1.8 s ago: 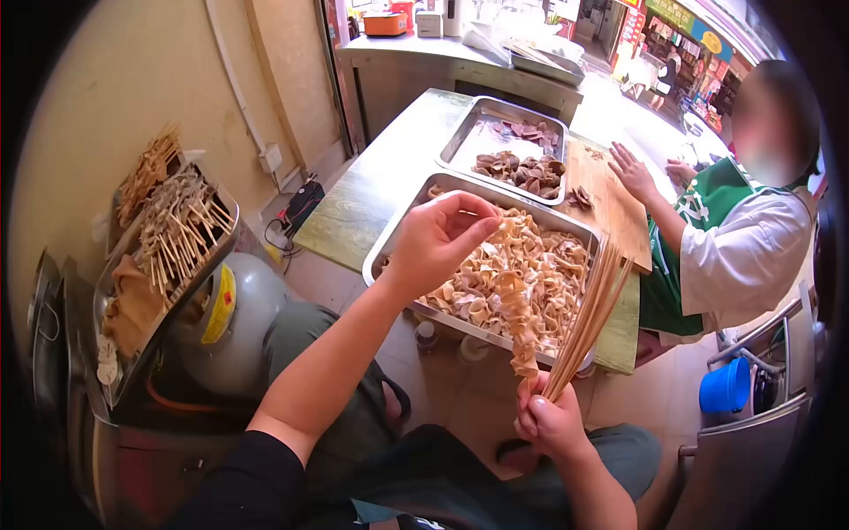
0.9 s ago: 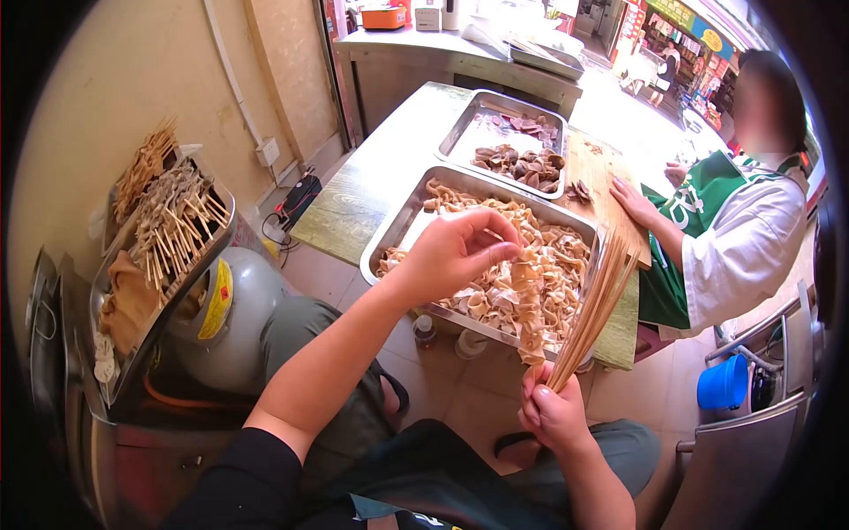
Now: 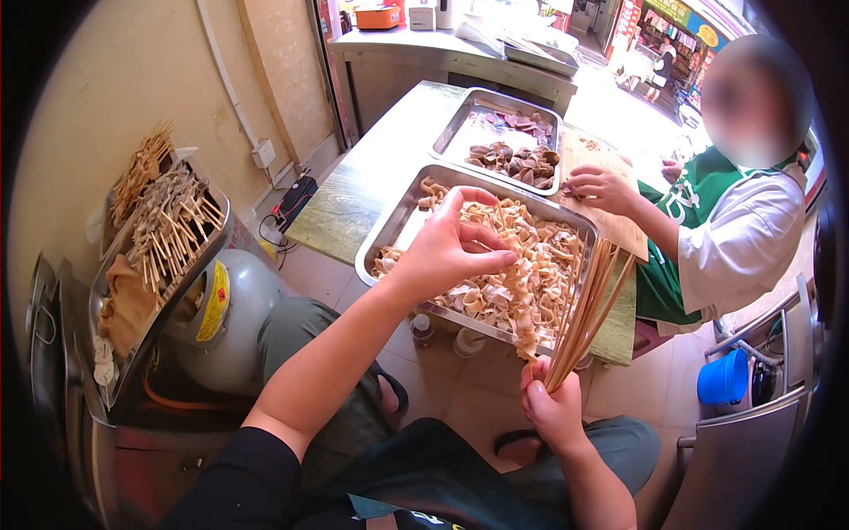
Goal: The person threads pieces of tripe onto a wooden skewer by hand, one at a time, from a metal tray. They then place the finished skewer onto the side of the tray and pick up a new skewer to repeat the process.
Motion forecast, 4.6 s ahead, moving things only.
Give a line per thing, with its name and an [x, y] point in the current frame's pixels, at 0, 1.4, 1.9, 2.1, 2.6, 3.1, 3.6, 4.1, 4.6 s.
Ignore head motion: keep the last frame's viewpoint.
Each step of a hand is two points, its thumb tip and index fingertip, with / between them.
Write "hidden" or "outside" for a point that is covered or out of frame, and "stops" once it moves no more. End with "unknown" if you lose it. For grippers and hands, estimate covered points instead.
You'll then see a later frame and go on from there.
wooden skewer threaded with tripe: [520, 299] [524, 298] [525, 299] [526, 300] [525, 302] [522, 297] [514, 298] [557, 279] [612, 263]
bundle of bare wooden skewers: [582, 322] [592, 315] [592, 316] [592, 315] [591, 314] [589, 315] [607, 309] [624, 302] [671, 296]
pale strip of tripe: [512, 262] [516, 259] [516, 261] [519, 263] [518, 271] [516, 270] [507, 262] [550, 234] [612, 220]
left hand: [508, 260]/[493, 212] [506, 253]/[503, 245] [505, 259]/[503, 253] [508, 261]/[504, 255] [509, 264]/[503, 256] [491, 217]/[488, 217] [498, 232]/[499, 232] [505, 222]/[501, 219] [498, 294]/[525, 252]

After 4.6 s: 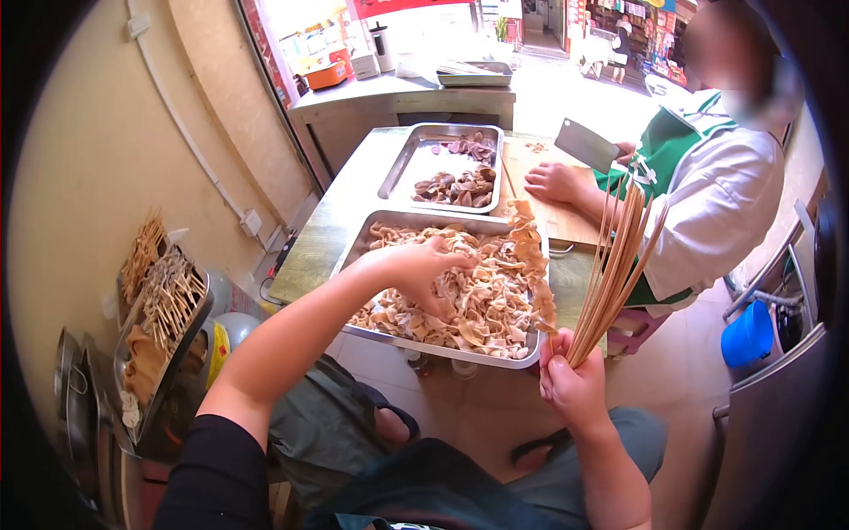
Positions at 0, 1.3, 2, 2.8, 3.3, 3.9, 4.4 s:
wooden skewer threaded with tripe: [533, 262] [534, 268] [530, 271] [461, 311] [434, 317] stops
bundle of bare wooden skewers: [610, 278] [610, 282] [606, 283] [527, 315] [500, 322] stops
pale strip of tripe: [523, 221] [524, 221] [518, 225] [446, 283] [422, 293] stops
pale strip of tripe: hidden hidden [434, 272] [395, 247] [374, 251] [374, 248] [389, 251]
left hand: [441, 315]/[465, 271] [405, 252]/[436, 238] [433, 269]/[424, 260] [393, 235]/[396, 228] [370, 246]/[371, 223] [368, 248]/[371, 234] [378, 246]/[385, 240]
right hand: [551, 359]/[546, 360] [552, 364]/[547, 366] [550, 364]/[545, 365] [496, 392]/[490, 395] [469, 397]/[463, 399] [469, 399]/[463, 400] unknown

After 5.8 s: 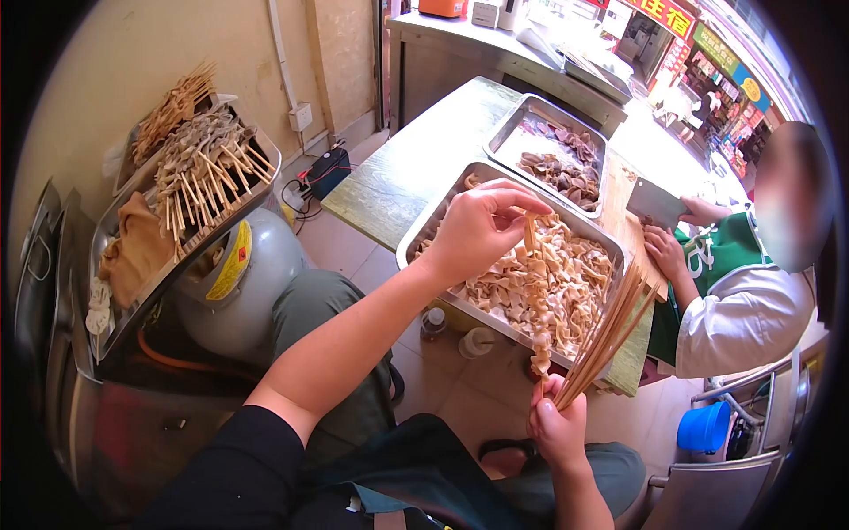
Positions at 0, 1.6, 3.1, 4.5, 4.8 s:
pale strip of tripe: [536, 274] hidden [539, 277] [550, 291] [549, 295]
pale strip of tripe: [531, 229] [533, 228] [533, 222] [552, 248] [552, 259]
left hand: [526, 221]/[546, 211] [533, 212]/[537, 215] [528, 215]/[532, 206] [548, 238]/[546, 198] [554, 245]/[551, 201]

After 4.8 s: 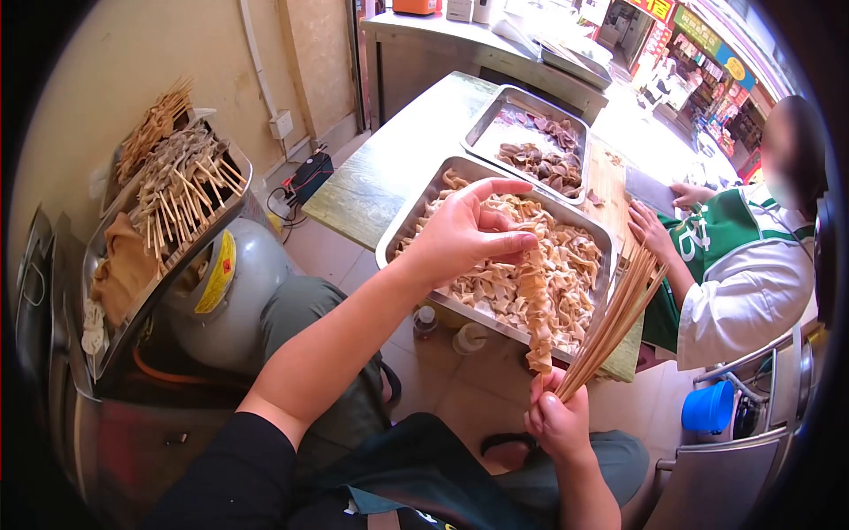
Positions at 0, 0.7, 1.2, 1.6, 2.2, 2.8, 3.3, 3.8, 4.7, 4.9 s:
wooden skewer threaded with tripe: [536, 302] [541, 303] [567, 295] [566, 294] [564, 294] [516, 301] [508, 302] [515, 307] [527, 303] [531, 302]
bundle of bare wooden skewers: [612, 327] [618, 326] [635, 325] [635, 325] [632, 327] [589, 325] [583, 327] [589, 327] [596, 333] [602, 330]
pale strip of tripe: [531, 249] [536, 242] [564, 244] [565, 243] [562, 245] hidden hidden hidden hidden hidden
pale strip of tripe: hidden hidden hidden hidden [488, 202] [463, 212] [482, 214] [501, 214] [514, 223] [518, 235]
left hand: [530, 235]/[527, 191] [530, 234]/[522, 190] [492, 222]/[490, 207] [472, 270]/[471, 253] [488, 193]/[487, 189] [471, 180]/[468, 185] [487, 201]/[482, 163] [497, 197]/[500, 187] [513, 210]/[514, 223] [519, 222]/[522, 236]
right hand: [541, 394]/[536, 396] [544, 394]/[539, 396] [562, 389]/[558, 388] [565, 389]/[561, 389] [565, 389]/[560, 389] [535, 398]/[530, 399] [530, 398]/[527, 400] [532, 399]/[526, 401] [535, 401]/[529, 402] [537, 398]/[533, 399]

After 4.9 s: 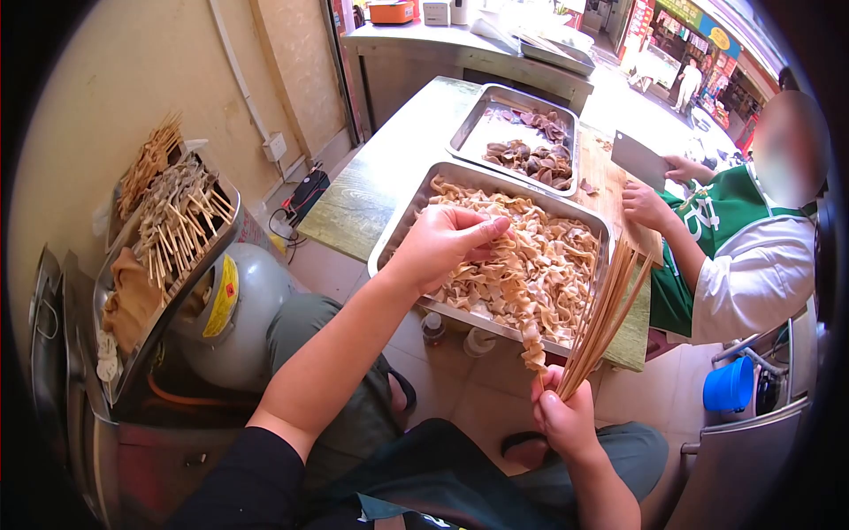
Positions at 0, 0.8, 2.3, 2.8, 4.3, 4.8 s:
pale strip of tripe: [504, 233] [509, 236] [508, 235] [503, 208] [497, 215] [504, 215]
left hand: [502, 220]/[509, 234] [498, 223]/[507, 229] [496, 228]/[524, 215] [496, 222]/[506, 177] [487, 200]/[493, 187] [491, 209]/[501, 196]

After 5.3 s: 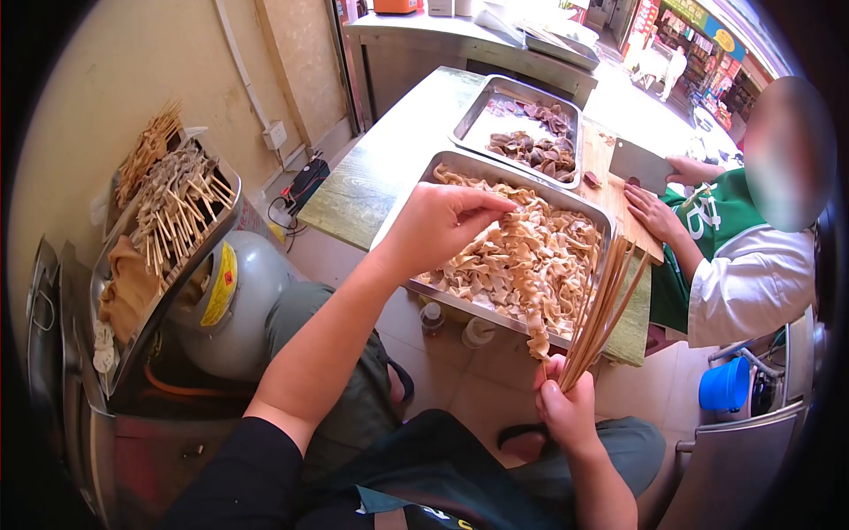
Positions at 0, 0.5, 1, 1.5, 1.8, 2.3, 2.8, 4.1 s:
wooden skewer threaded with tripe: [528, 285] [524, 286] [526, 288] [529, 289] [525, 285] [528, 285] [524, 279] [522, 228]
bundle of bare wooden skewers: [601, 315] [610, 311] [607, 311] [610, 311] [608, 311] [608, 309] [602, 308] [614, 276]
pale strip of tripe: [512, 215] [504, 210] [506, 202] [509, 220] [507, 206] [510, 208] [509, 213] [498, 153]
left hand: [494, 214]/[505, 201] [502, 210]/[505, 169] [506, 209]/[500, 167] [512, 223]/[513, 179] [495, 190]/[506, 201] [503, 197]/[508, 206] [503, 199]/[509, 209] [502, 168]/[510, 171]
right hand: [544, 383]/[540, 386] [541, 389]/[538, 389] [540, 386]/[538, 389] [544, 385]/[540, 387] [543, 386]/[539, 387] [542, 385]/[538, 387] [542, 381]/[538, 383] [539, 340]/[534, 336]

